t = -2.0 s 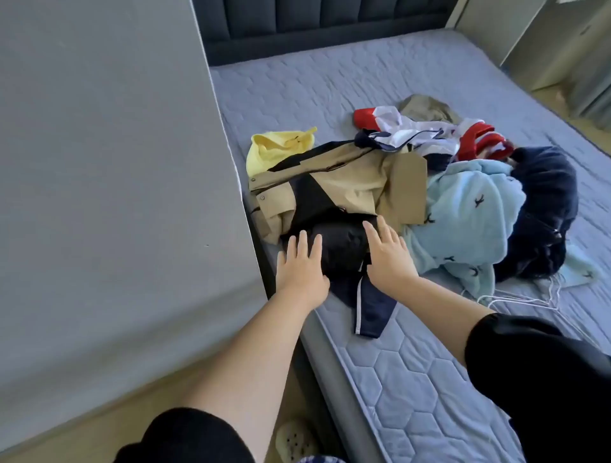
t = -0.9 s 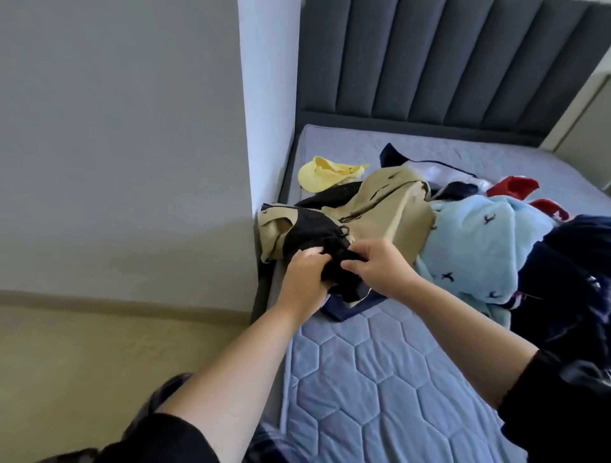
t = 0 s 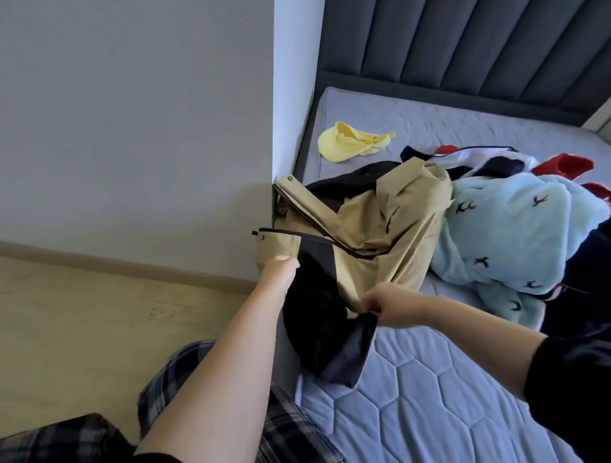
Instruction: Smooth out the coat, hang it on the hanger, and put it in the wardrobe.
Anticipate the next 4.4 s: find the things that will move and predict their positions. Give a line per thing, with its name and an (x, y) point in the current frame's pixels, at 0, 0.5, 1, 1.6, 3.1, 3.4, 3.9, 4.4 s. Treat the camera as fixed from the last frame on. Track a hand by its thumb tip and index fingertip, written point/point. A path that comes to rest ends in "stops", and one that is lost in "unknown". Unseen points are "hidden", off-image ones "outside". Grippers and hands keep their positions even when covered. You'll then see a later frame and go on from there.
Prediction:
tan and black coat: (353, 253) (357, 252) (360, 273) (365, 253) (359, 278) (332, 258) (76, 153) outside
left hand: (294, 263)/(296, 261) (301, 257)/(291, 262) (295, 248)/(282, 272) (301, 248)/(282, 243) (302, 238)/(293, 235) (266, 175)/(252, 164) unknown
right hand: (373, 312)/(377, 317) (346, 274)/(347, 249) (337, 256)/(338, 216) (341, 279)/(338, 281) (326, 219)/(327, 210) (295, 153)/(294, 145) outside unknown

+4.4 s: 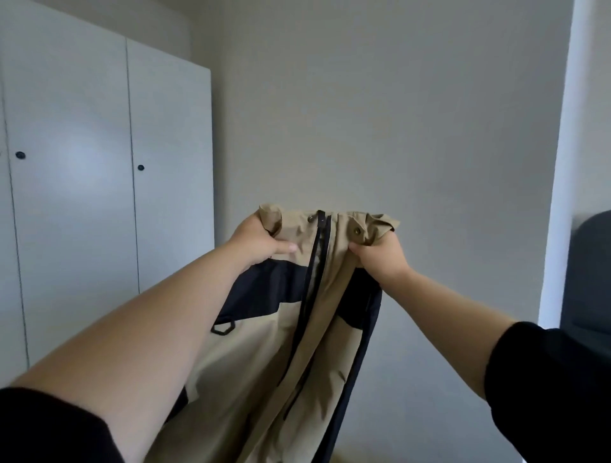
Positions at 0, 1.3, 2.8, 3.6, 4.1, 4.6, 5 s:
tan and black coat: (286, 339) (351, 378) (362, 408) (387, 449) (390, 434) (511, 306) outside
left hand: (297, 245)/(282, 224) (303, 290)/(305, 277) (325, 263)/(311, 248) (364, 355)/(357, 328) (337, 309)/(335, 315) (463, 133)/(458, 140) outside
right hand: (351, 243)/(348, 235) (399, 266)/(404, 254) (421, 283)/(428, 279) (491, 360)/(495, 353) (456, 313)/(452, 314) outside outside

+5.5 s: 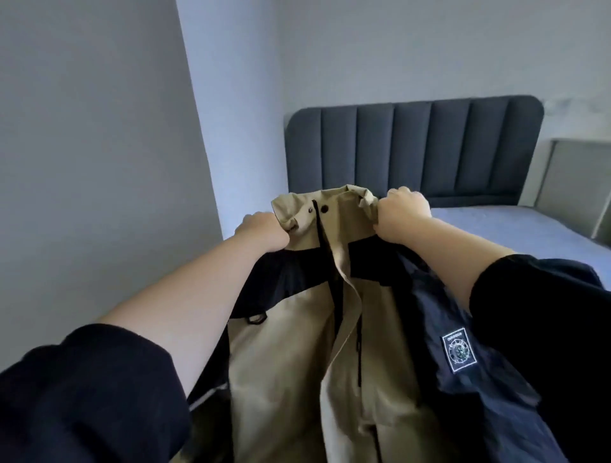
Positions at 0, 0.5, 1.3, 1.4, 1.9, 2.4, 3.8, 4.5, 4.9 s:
tan and black coat: (339, 339) (331, 322) (326, 356) (321, 355) (319, 359) (314, 374) (320, 380) (313, 385) (317, 395)
left hand: (274, 238)/(271, 235) (280, 227)/(283, 233) (244, 395)/(238, 388) (234, 382)/(230, 389) (206, 397)/(205, 401) (259, 420)/(259, 425) outside outside/(247, 454) outside
right hand: (377, 216)/(380, 210) (360, 217)/(359, 216) (272, 387)/(294, 361) (261, 398)/(287, 368) (257, 409)/(289, 368) (287, 430)/(292, 405) outside outside outside

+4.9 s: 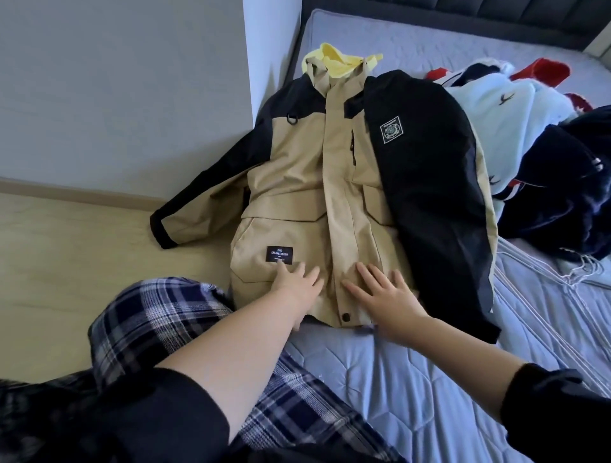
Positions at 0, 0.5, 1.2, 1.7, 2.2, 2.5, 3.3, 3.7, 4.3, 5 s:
tan and black coat: (344, 196) (343, 184) (334, 187) (332, 187) (341, 197) (343, 194) (345, 195) (336, 194) stops
left hand: (296, 323)/(320, 272) (318, 216)/(300, 236) (240, 308)/(225, 300) (199, 294)/(203, 264) (338, 306)/(356, 243) (354, 292)/(379, 267) (356, 297)/(357, 274) (393, 298)/(395, 267) (439, 314)/(433, 287) (410, 328)/(422, 302)
right hand: (370, 324)/(345, 276) (380, 234)/(377, 242) (316, 283)/(308, 279) (338, 266)/(327, 246) (454, 302)/(452, 268) (476, 288)/(463, 275) (438, 295)/(446, 266) (526, 286)/(527, 286) (580, 332)/(592, 317) outside

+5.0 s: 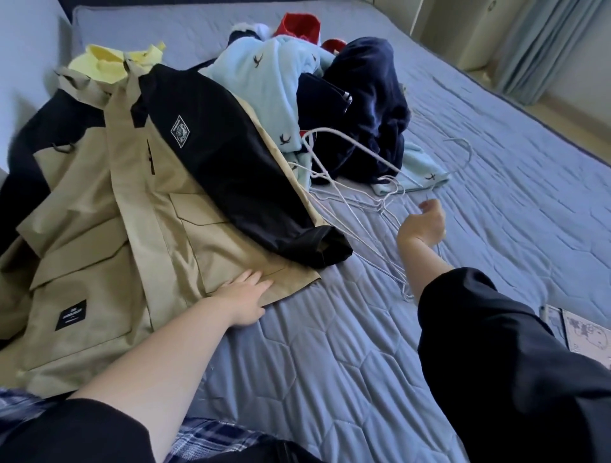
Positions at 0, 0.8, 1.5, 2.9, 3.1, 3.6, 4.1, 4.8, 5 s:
tan and black coat: (143, 215) (143, 215) (143, 215) (143, 215) (143, 215) (143, 215) (146, 195) (155, 221) (145, 219)
white wire hanger: (387, 191) (334, 255) (364, 259) (173, 180) (176, 157) (190, 137) (180, 139) (189, 185) (166, 177)
left hand: (264, 305)/(271, 274) (255, 226)/(261, 248) (275, 248)/(277, 261) (64, 228)/(63, 216) (90, 212)/(88, 199) (110, 206)/(121, 201) (78, 208)/(51, 197) (104, 207)/(116, 201) (81, 209)/(95, 212)
right hand: (426, 227)/(422, 207) (369, 232)/(355, 223) (466, 272)/(453, 274) (173, 143)/(180, 151) (174, 115)/(179, 110) (187, 104)/(193, 69) (163, 110)/(168, 120) (167, 159)/(182, 171) (123, 138)/(157, 149)

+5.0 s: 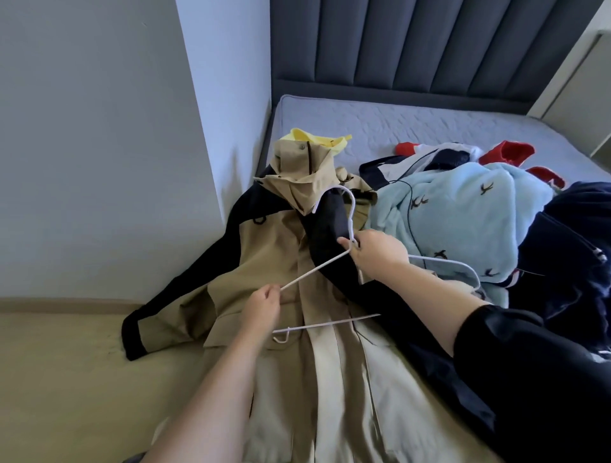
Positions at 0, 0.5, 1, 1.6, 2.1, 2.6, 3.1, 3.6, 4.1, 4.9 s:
tan and black coat: (320, 310) (311, 284) (323, 300) (343, 355) (338, 357) (337, 366) (343, 388) (329, 398) (325, 381) (342, 381)
white wire hanger: (361, 282) (334, 258) (361, 278) (397, 317) (434, 212) (430, 241) (363, 261) (341, 282) (294, 227) (271, 266)
left hand: (274, 285)/(285, 293) (251, 275)/(263, 268) (233, 240)/(213, 226) (255, 245)/(252, 245) (247, 246)/(245, 252) (221, 224)/(230, 247) (349, 252)/(331, 262) (301, 244)/(295, 230) (226, 212)/(226, 230) (193, 259)/(206, 251)
right hand: (339, 235)/(359, 250) (319, 222)/(332, 181) (371, 245)/(367, 251) (409, 283)/(389, 294) (496, 134)/(471, 164) (462, 182)/(448, 181) (386, 223)/(380, 223) (353, 244)/(360, 249) (306, 281)/(328, 309) (453, 263)/(466, 259)

